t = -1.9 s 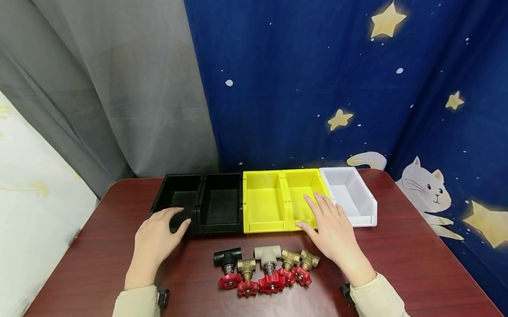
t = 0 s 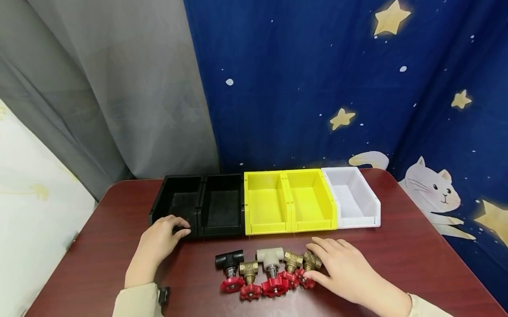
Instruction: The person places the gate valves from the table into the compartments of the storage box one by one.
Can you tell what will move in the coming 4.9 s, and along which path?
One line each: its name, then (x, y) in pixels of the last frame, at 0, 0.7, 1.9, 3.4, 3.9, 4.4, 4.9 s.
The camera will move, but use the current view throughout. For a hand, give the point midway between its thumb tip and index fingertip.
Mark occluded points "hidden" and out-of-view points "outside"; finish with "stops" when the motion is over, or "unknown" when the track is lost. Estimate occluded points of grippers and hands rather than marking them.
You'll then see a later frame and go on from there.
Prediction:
brass gate valve with red handwheel: (310, 269) (308, 269) (319, 262) (354, 214) (352, 202) (344, 198) (343, 199)
right hand: (300, 260) (298, 270) (309, 262) (346, 214) (342, 203) (335, 199) (334, 201)

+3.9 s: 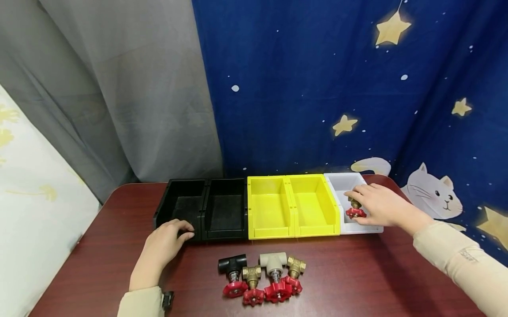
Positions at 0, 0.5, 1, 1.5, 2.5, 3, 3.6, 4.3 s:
brass gate valve with red handwheel: (356, 207) (348, 203) stops
right hand: (346, 208) (338, 205) (337, 206) (335, 206) (339, 206) (349, 211) (338, 223) (312, 244)

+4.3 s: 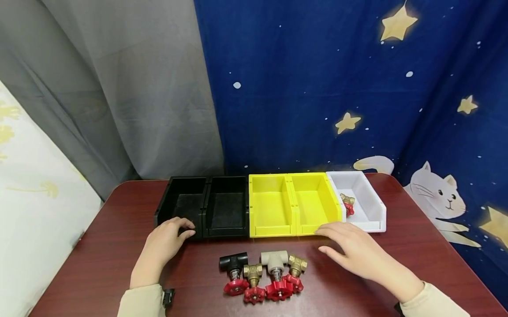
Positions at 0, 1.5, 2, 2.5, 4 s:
brass gate valve with red handwheel: (295, 271) (295, 271) (295, 271) (295, 271) (306, 264)
right hand: (314, 242) (284, 272) (286, 275) (286, 273) (295, 262)

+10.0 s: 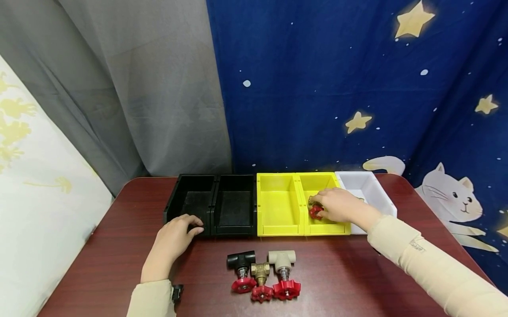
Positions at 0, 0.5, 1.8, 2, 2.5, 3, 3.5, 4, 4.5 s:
right hand: (310, 208) (313, 212) (329, 231) (325, 235) (314, 246) (305, 255) (292, 270) (280, 276) (269, 279)

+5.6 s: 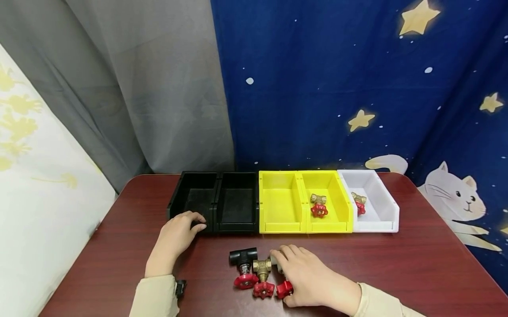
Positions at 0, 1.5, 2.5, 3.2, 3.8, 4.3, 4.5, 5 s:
light grey plastic gate valve with red handwheel: (283, 275) (288, 229) (282, 202) (274, 202) stops
right hand: (273, 277) (276, 229) (271, 202) (264, 203) stops

